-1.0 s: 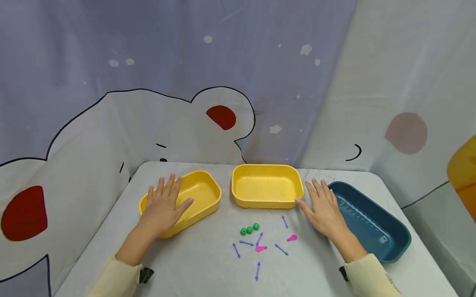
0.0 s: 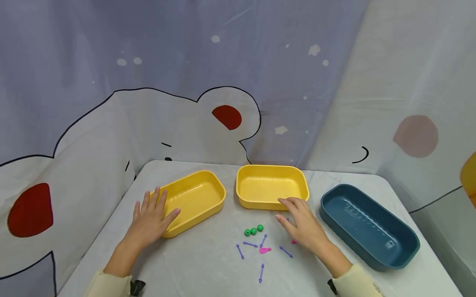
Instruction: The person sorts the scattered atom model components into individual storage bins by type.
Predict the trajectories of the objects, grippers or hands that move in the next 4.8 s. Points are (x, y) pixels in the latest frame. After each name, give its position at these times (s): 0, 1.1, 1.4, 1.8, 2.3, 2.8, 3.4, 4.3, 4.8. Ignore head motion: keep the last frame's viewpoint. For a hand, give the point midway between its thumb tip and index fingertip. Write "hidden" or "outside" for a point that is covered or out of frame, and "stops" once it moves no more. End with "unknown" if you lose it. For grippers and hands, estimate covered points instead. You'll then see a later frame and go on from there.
green atom ball: (260, 228) (260, 228) (260, 228) (261, 227) (257, 223) (243, 212) (223, 194) (199, 187) (197, 185)
right hand: (274, 208) (257, 225) (257, 227) (257, 227) (255, 224) (242, 214) (223, 198) (201, 190) (200, 188)

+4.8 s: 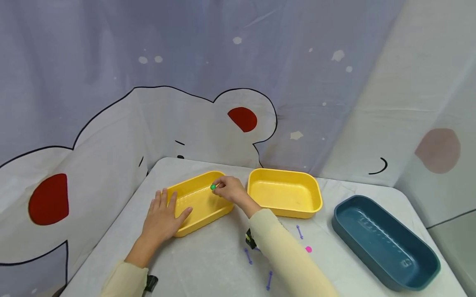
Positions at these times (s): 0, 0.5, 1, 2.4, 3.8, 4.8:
green atom ball: (213, 187) (194, 197) (194, 197) hidden hidden hidden
green atom ball: (263, 236) (263, 236) (263, 236) (263, 236) (264, 232) (250, 207)
right hand: (212, 188) (216, 186) (233, 197) (263, 228) (260, 232) (246, 207)

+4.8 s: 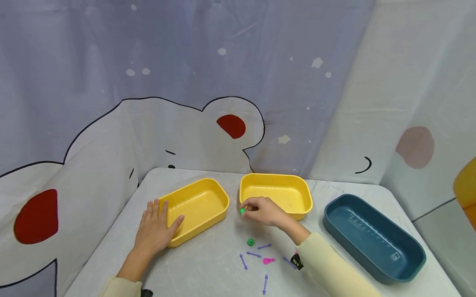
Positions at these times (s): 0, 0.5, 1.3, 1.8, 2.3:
green atom ball: (242, 211) (231, 200) (217, 188) (213, 186) (197, 200)
right hand: (239, 211) (228, 201) (213, 189) (210, 187) (214, 186)

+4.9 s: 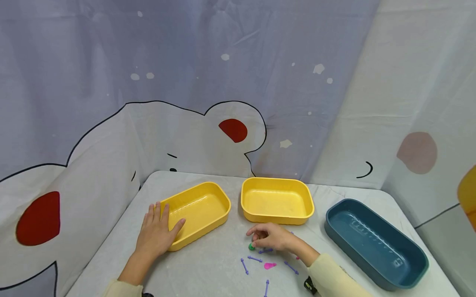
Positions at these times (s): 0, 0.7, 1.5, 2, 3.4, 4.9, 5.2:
green atom ball: (251, 247) (252, 246) (251, 241) (243, 233) (219, 202) (210, 204) (210, 204)
right hand: (247, 239) (247, 242) (247, 242) (239, 233) (216, 201) (216, 191) (224, 195)

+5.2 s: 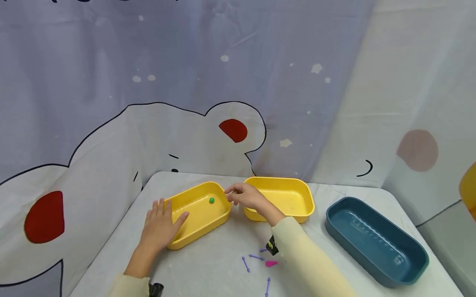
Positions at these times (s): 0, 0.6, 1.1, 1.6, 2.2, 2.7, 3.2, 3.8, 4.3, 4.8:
left hand: (177, 205) (200, 198) (216, 195) (230, 193) (245, 194) (249, 194) unknown
right hand: (224, 194) (245, 204) (261, 212) (271, 223) (273, 236) (270, 244) (268, 246) stops

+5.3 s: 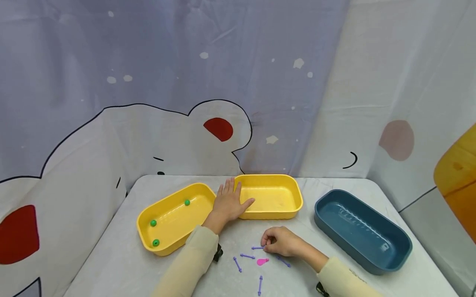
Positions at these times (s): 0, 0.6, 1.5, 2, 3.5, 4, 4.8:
purple bond stick: (258, 247) (262, 236) (267, 197) (268, 185) (264, 201) stops
right hand: (261, 246) (265, 234) (270, 197) (271, 186) (279, 208) (282, 222) (285, 233)

